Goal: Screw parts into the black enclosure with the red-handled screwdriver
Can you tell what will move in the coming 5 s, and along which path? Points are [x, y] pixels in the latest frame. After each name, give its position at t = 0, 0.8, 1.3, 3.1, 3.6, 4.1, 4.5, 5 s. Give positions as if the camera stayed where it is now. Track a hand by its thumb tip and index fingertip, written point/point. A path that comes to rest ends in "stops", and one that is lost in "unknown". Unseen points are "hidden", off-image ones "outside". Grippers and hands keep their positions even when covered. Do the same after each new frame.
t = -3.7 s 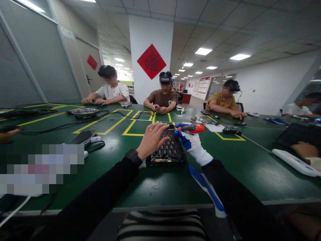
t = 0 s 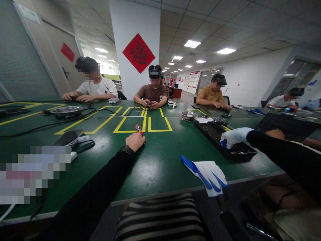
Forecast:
right hand: [231, 148]/[226, 147] [233, 151]/[228, 150] [232, 150]/[227, 150] [235, 147]/[233, 142] [230, 139]/[229, 133] [237, 151]/[237, 147] [241, 151]/[238, 150] unknown

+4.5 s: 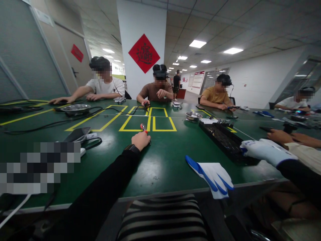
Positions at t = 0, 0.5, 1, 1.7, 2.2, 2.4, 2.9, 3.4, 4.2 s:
red-handled screwdriver: [144, 130] [144, 130] [144, 130] [142, 129] [135, 116] [143, 117] [154, 117] [171, 123] [176, 125]
black enclosure: [227, 141] [228, 141] [228, 141] [198, 141] [172, 140] [161, 140] stops
left hand: [150, 136]/[146, 139] [148, 136]/[146, 139] [149, 136]/[145, 138] [145, 133]/[145, 139] [138, 121]/[141, 126] [145, 122]/[148, 128] [154, 124]/[154, 129] [164, 133]/[160, 134] [151, 133]/[150, 127]

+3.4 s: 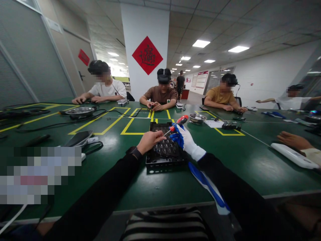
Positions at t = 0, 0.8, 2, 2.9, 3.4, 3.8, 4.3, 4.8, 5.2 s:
red-handled screwdriver: [174, 127] [179, 130] [183, 141] hidden hidden hidden hidden hidden hidden
small brass-colored part: [153, 134] [153, 134] [160, 133] [165, 136] [167, 140] [167, 142] [165, 147] stops
left hand: [166, 138]/[162, 139] [152, 138]/[151, 131] [159, 131]/[161, 131] [166, 130]/[165, 131] [166, 137]/[166, 136] [166, 140]/[165, 140] [166, 143]/[165, 143] stops
right hand: [177, 125]/[175, 124] [182, 125]/[180, 126] [185, 133]/[182, 128] [169, 136]/[167, 132] [170, 138]/[169, 135] [170, 139]/[170, 137] [169, 141]/[167, 139] stops

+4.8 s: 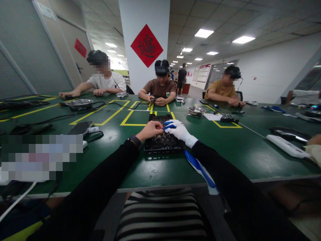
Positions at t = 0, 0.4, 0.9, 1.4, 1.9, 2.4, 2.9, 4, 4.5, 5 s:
small brass-colored part: [162, 135] [164, 134] [164, 135] [162, 134] [164, 136] [161, 136] [160, 140] [158, 145] stops
left hand: [163, 131]/[163, 131] [163, 131]/[162, 131] [163, 132]/[162, 131] [163, 130]/[163, 129] [163, 132]/[163, 132] [164, 131]/[163, 131] [165, 134]/[162, 135] [149, 126]/[146, 130] stops
right hand: [167, 130]/[165, 128] [167, 131]/[165, 128] [166, 132]/[165, 131] [166, 132]/[165, 129] [166, 133]/[165, 133] [166, 133]/[166, 131] [165, 138]/[168, 137] [165, 144]/[164, 142] stops

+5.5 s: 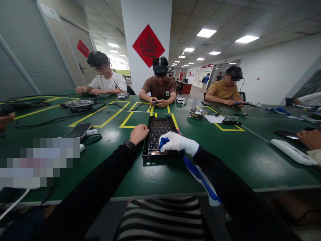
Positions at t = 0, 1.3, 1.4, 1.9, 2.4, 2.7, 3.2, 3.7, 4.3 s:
left hand: [147, 130]/[146, 133] [147, 130]/[146, 133] [147, 130]/[146, 133] [148, 130]/[146, 133] [148, 130]/[146, 133] [149, 128]/[147, 130] [158, 136]/[155, 134] stops
right hand: [163, 151]/[162, 149] [162, 153]/[162, 150] [161, 152]/[162, 150] [159, 140]/[157, 144] [161, 131]/[160, 139] [170, 121]/[166, 124] [172, 121]/[170, 122] [169, 122]/[167, 123] [166, 129]/[165, 130]

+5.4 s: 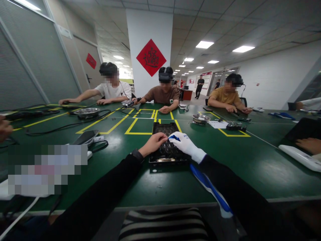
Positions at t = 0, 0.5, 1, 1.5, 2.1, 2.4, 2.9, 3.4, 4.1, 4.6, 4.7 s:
left hand: [167, 139]/[167, 140] [168, 140]/[167, 141] [169, 142]/[169, 142] [168, 141]/[167, 143] [168, 140]/[167, 144] [168, 141]/[167, 144] [155, 134]/[154, 132] stops
right hand: [171, 139]/[170, 140] [171, 140]/[172, 142] [171, 140]/[173, 140] [172, 137]/[169, 136] [171, 142]/[170, 140] [171, 141]/[171, 142] [161, 148]/[160, 148] [159, 154]/[157, 156] [159, 156]/[158, 156] [158, 157]/[157, 154] [158, 156]/[157, 153]

